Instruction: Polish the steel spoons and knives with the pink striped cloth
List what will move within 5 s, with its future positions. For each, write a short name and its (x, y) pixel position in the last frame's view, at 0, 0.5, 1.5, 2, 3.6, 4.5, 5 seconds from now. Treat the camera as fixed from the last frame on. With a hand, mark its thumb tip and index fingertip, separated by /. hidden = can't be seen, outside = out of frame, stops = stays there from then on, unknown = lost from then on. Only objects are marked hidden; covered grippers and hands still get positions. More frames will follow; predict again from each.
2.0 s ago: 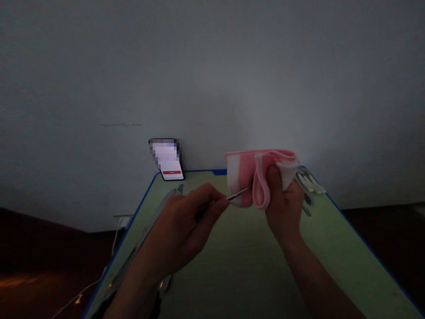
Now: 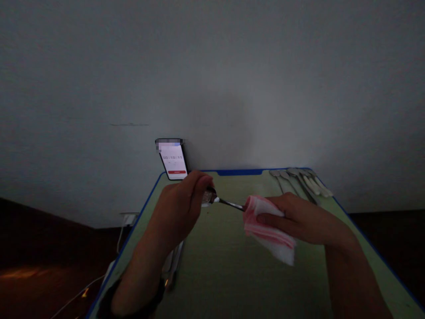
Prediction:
pink striped cloth: (269, 229) (245, 236) (253, 242) (261, 232) (252, 231) (247, 179) (253, 179)
steel spoon: (234, 206) (233, 208) (232, 213) (232, 214) (215, 187) (240, 198) (239, 200)
left hand: (206, 179)/(209, 188) (234, 194)/(230, 202) (236, 214)/(225, 225) (223, 206)/(213, 220) (224, 189)/(221, 185) (242, 205)/(239, 221) (236, 207)/(227, 224)
right hand: (265, 220)/(262, 224) (237, 224)/(238, 233) (241, 236)/(249, 242) (253, 225)/(252, 232) (245, 215)/(244, 222) (249, 182)/(244, 176) (261, 176)/(256, 190)

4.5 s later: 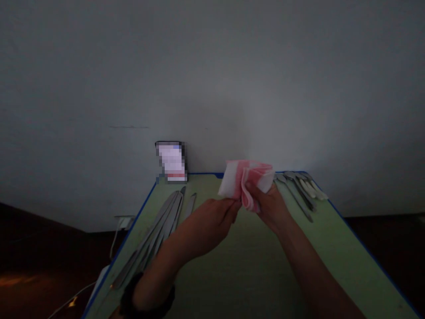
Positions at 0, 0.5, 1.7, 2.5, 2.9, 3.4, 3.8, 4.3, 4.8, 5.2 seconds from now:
pink striped cloth: (245, 182) (251, 181) (241, 178) (242, 173) (243, 171) (248, 176) (243, 223) (246, 182) (234, 215) (264, 178)
steel spoon: (238, 200) (237, 201) (237, 192) (239, 200) hidden hidden hidden hidden hidden (245, 194)
left hand: (240, 207)/(237, 223) (234, 209)/(226, 225) (235, 201)/(232, 212) (240, 208)/(238, 215) (234, 199)/(231, 208) (239, 214)/(243, 212) (226, 225)/(218, 246) (239, 200)/(238, 214) (220, 209)/(208, 225) (236, 201)/(242, 210)
right hand: (247, 184)/(242, 178) (259, 179)/(254, 192) (254, 180)/(250, 176) unknown

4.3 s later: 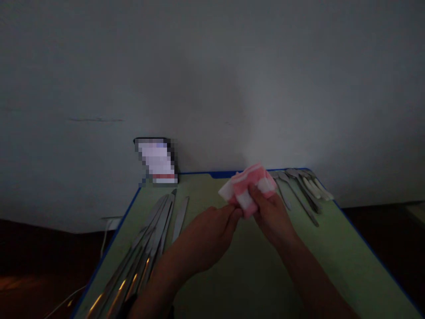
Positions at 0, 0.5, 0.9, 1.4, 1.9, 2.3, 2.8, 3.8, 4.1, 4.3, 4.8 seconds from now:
pink striped cloth: (248, 189) (233, 229) (270, 186) (255, 186) (281, 173) (275, 232) (278, 244) (264, 203) (266, 174) stops
steel spoon: hidden hidden (248, 210) (251, 201) (262, 201) (250, 227) (249, 234) (235, 221) (223, 190) (219, 183) (249, 200)
left hand: (239, 214)/(238, 228) (216, 224)/(202, 243) (237, 220)/(244, 230) (244, 220)/(245, 228) (245, 232)/(241, 240) (232, 220)/(211, 248) (229, 235)/(221, 254) (215, 212)/(203, 233) (192, 192)/(188, 212) (188, 184)/(190, 200) (235, 217)/(233, 227)
right hand: (251, 187)/(244, 191) (233, 226)/(235, 232) (264, 188)/(263, 188) (265, 186)/(255, 200) (288, 173)/(278, 175) (274, 231)/(273, 232) (278, 240)/(264, 241) (270, 204)/(255, 192) (281, 175)/(269, 165) (276, 173)/(266, 163) (267, 177)/(266, 175)

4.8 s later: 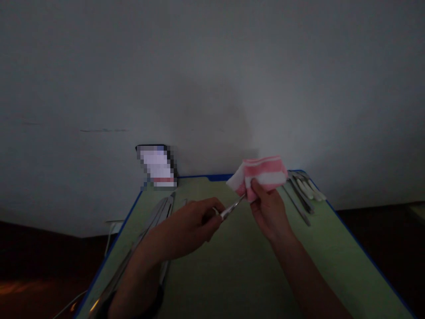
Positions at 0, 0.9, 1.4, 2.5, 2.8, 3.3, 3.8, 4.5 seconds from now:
pink striped cloth: (258, 176) (257, 179) (252, 182) (255, 178) (253, 204) (268, 177) (249, 185) (239, 238)
steel spoon: (239, 200) (245, 203) (241, 204) (241, 201) (226, 210) (248, 212) (240, 218) (229, 212)
left hand: (225, 215)/(225, 225) (238, 214)/(233, 228) (236, 216)/(234, 222) (236, 215)/(234, 220) (216, 218)/(211, 225) (225, 270)/(242, 221) (231, 259)/(221, 243) (224, 212)/(213, 219)
right hand: (256, 179)/(256, 177) (261, 178)/(255, 180) (257, 184)/(252, 185) (260, 180)/(253, 183) (256, 206)/(254, 211) (272, 176)/(259, 179) (251, 182)/(246, 184) (244, 235)/(250, 242)

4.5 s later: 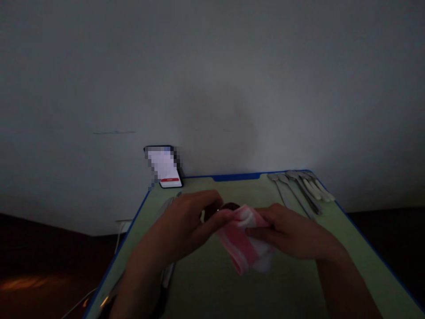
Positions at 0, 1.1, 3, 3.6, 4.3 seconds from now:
pink striped cloth: (244, 237) (264, 227) (258, 207) stops
steel spoon: (234, 210) (228, 201) (283, 188) stops
left hand: (229, 210)/(218, 217) (194, 191)/(198, 192) unknown
right hand: (250, 233)/(255, 241) (264, 221)/(266, 231) (288, 194)/(285, 190) (286, 194)/(283, 189) (281, 194)/(281, 189)

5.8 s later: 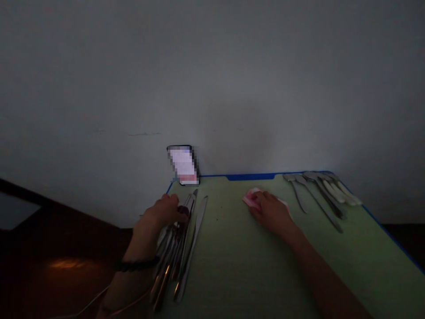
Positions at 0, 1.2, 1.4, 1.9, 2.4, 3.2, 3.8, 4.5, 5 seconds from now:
pink striped cloth: (256, 199) (255, 200) (255, 200) (267, 201) (273, 187) (255, 202) (257, 196) (280, 196) (268, 197)
steel table knife: hidden (179, 221) (190, 223) (236, 233) (239, 224) (250, 210) (251, 211) (263, 230) (258, 226)
left hand: (185, 218)/(180, 207) (191, 208)/(181, 216) (203, 201)/(198, 212) (240, 208)/(244, 209) (246, 212)/(247, 210) (251, 213)/(254, 229) (254, 217)/(254, 230) (267, 240)/(261, 246) (261, 232)/(260, 240)
right hand: (253, 207)/(253, 198) (252, 207)/(252, 198) (252, 207)/(251, 198) (272, 197)/(268, 192) (283, 178)/(277, 181) (266, 197)/(259, 202) (271, 194)/(255, 192) (278, 188)/(276, 196) (269, 192)/(267, 196)

